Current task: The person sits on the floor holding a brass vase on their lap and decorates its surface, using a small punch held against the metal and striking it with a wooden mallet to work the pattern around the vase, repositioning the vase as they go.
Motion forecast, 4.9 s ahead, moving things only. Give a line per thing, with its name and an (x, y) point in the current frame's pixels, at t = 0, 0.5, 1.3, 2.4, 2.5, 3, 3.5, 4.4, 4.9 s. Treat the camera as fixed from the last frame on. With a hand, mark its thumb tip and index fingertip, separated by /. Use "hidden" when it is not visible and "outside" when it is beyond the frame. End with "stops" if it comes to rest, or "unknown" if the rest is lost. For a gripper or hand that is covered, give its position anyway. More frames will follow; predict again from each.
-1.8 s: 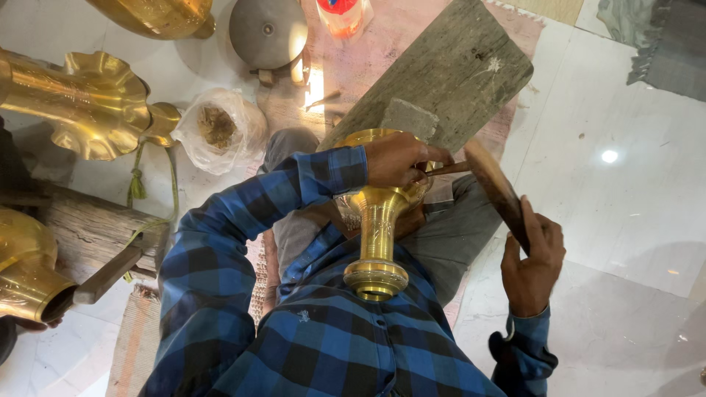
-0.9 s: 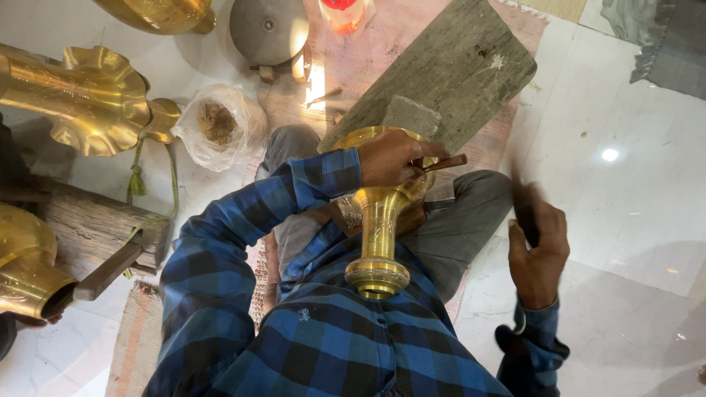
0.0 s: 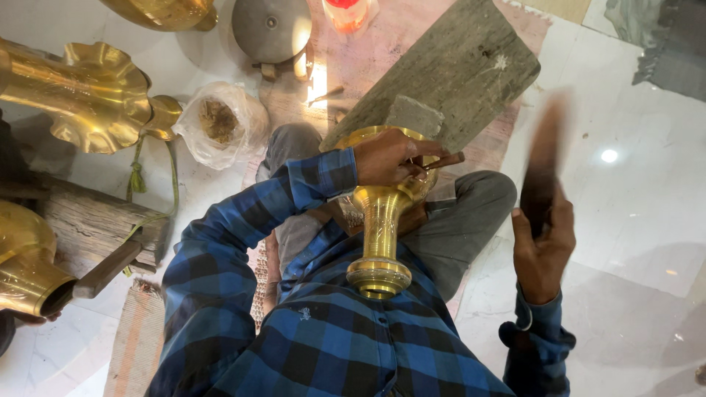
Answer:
flat wooden mallet: (542, 171) (530, 174) (537, 162) (532, 151) (485, 158) (483, 156) (478, 152) (507, 142) (494, 136)
small metal punch: (441, 162) (439, 161) (435, 157) (428, 155) (424, 155) (422, 154) (419, 153) (414, 151) (410, 149)
left hand: (420, 174)/(447, 157) (415, 168)/(452, 148) (412, 170)/(441, 141) (411, 171)/(439, 142) (409, 168)/(435, 140) (407, 167)/(432, 143) (403, 166)/(427, 142) (401, 165)/(423, 143) (398, 166)/(419, 139)
right hand: (519, 211)/(553, 177) (516, 211)/(546, 173) (518, 207)/(550, 169) (515, 198)/(544, 158) (522, 202)/(520, 165) (524, 197)/(518, 159) (521, 194)/(512, 157) (508, 186)/(525, 143) (508, 183)/(518, 141)

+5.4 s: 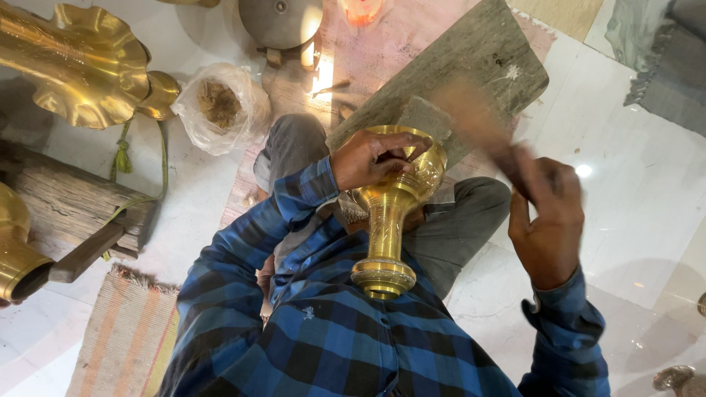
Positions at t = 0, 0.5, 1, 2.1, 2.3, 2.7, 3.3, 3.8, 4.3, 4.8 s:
flat wooden mallet: (494, 141) (465, 145) (460, 145) (451, 136) (454, 136) (455, 125) (445, 135) (440, 135) (439, 134) (433, 133)
small metal punch: (417, 151) (413, 151) (408, 153) (399, 150) (399, 149) (396, 150) (391, 150) (388, 150) stops
left hand: (404, 169)/(426, 143) (405, 171)/(422, 138) (403, 169)/(416, 141) (396, 168)/(407, 139) (395, 168)/(405, 140) (392, 168)/(404, 139) (392, 167)/(400, 139) (390, 168)/(396, 140) stops
right hand: (521, 194)/(522, 149) (521, 188)/(502, 148) (518, 186)/(497, 147) (508, 175)/(492, 129) (516, 170)/(491, 132) (501, 174)/(489, 121) (510, 170)/(483, 128) (511, 163)/(480, 126) (507, 164)/(478, 125) (507, 164)/(471, 124)

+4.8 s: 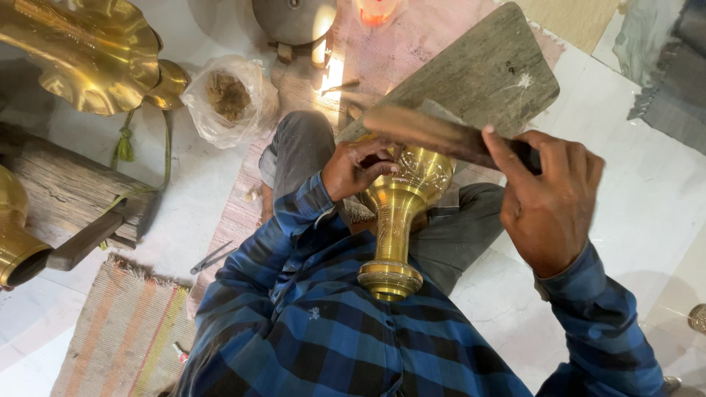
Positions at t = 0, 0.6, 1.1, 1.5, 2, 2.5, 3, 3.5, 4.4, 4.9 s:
flat wooden mallet: (449, 138) (467, 114) (462, 114) (444, 138) (441, 140) (487, 228) (428, 261) (382, 280) (398, 265) (499, 223)
small metal punch: (394, 152) (392, 152) (390, 151) (388, 153) (386, 153) (330, 166) (373, 220) (339, 209) (352, 186) (445, 172)
left hand: (396, 169)/(402, 143) (392, 168)/(399, 142) (388, 168)/(395, 140) (390, 168)/(393, 141) (386, 171)/(389, 143) (346, 168)/(336, 156) (389, 229)/(377, 213) (359, 220)/(341, 198) (369, 196)/(358, 183) (436, 186)/(466, 159)
right hand: (521, 172)/(489, 130) (504, 177)/(512, 122) (501, 174)/(508, 121) (516, 175)/(480, 131) (510, 184)/(476, 137) (446, 250)/(446, 251) (397, 302)/(412, 266) (397, 297)/(414, 260) (406, 293)/(420, 261) (480, 248)/(501, 228)

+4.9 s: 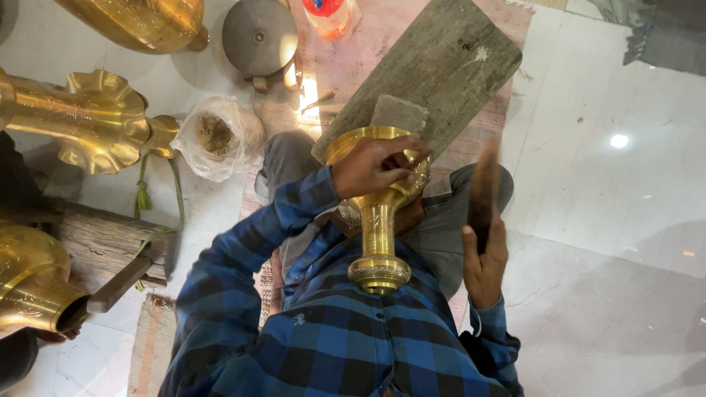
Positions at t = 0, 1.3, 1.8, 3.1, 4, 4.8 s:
flat wooden mallet: (482, 198) (494, 211) (495, 214) (505, 210) (497, 206) (506, 208)
small metal punch: (414, 160) (450, 180) stops
left hand: (409, 175)/(430, 143) (430, 180)/(466, 170) (431, 181)/(464, 169) (430, 186)/(462, 168) (429, 183)/(461, 168) (429, 179)/(462, 169)
right hand: (468, 228)/(485, 203) (490, 246)/(513, 215) (493, 251)/(513, 218) (498, 239)/(522, 207) (499, 240)/(525, 210) (491, 236)/(517, 208)

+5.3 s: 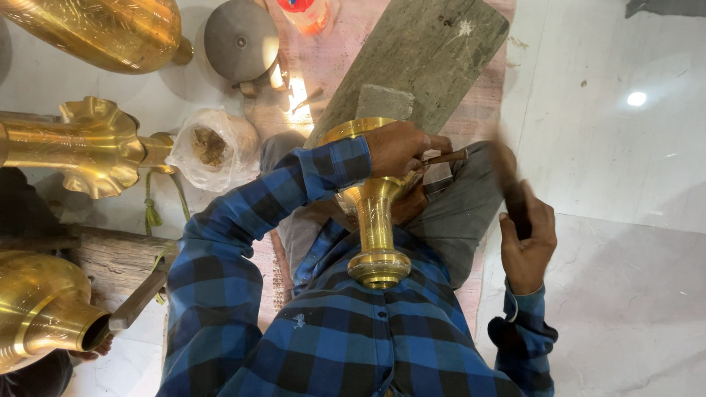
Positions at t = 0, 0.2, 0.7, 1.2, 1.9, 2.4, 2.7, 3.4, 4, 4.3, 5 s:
flat wooden mallet: (510, 185) (502, 184) (498, 176) (494, 174) (521, 168) (516, 171) (492, 167) (519, 162) (504, 158) (525, 148) (507, 153)
small metal punch: (443, 159) (444, 157) (443, 155) (440, 154) (439, 152) (438, 152) (436, 151) (433, 149) (429, 145) stops
left hand: (422, 170)/(454, 150) (421, 165)/(454, 147) (417, 165)/(453, 145) (414, 163)/(452, 137) (415, 166)/(446, 142) (413, 162)/(443, 140) (412, 160)/(443, 138) (407, 158)/(440, 135) (407, 160)/(432, 136) (403, 159)/(433, 135) (402, 162)/(428, 131)
right hand: (499, 214)/(521, 180) (499, 216)/(521, 183) (506, 212)/(522, 176) (505, 211)/(519, 174) (503, 206)/(530, 170) (503, 205)/(528, 169) (506, 204)/(518, 166) (504, 197)/(530, 160) (506, 194)/(522, 157) (510, 193)/(531, 153) (506, 188)/(521, 150)

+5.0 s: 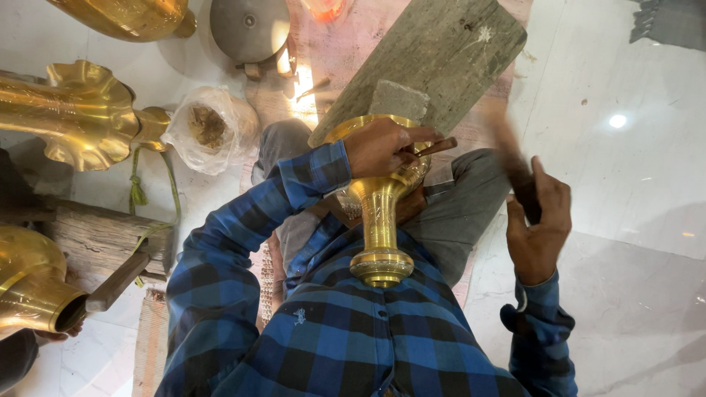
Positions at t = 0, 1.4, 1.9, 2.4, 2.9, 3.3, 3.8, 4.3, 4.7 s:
flat wooden mallet: (515, 163) (481, 148) (480, 143) (475, 143) (473, 141) (504, 132) (489, 128) (481, 125) (484, 119)
small metal punch: (436, 148) (425, 144) (422, 143) (418, 144) (413, 141) (410, 141) (408, 139) (405, 138) (401, 139)
left hand: (410, 162)/(439, 134) (406, 157)/(435, 124) (401, 153)/(434, 122) (399, 159)/(426, 126) (401, 157)/(424, 125) (401, 158)/(424, 135) (396, 156)/(417, 126) (393, 154)/(415, 124) (393, 155)/(411, 124)
right hand: (510, 197)/(531, 161) (512, 189)/(517, 145) (511, 184)/(512, 146) (508, 181)/(507, 142) (508, 179)/(506, 139) (502, 175)/(516, 134) (507, 171)/(519, 129) (505, 171)/(510, 128) (501, 165)/(507, 122)

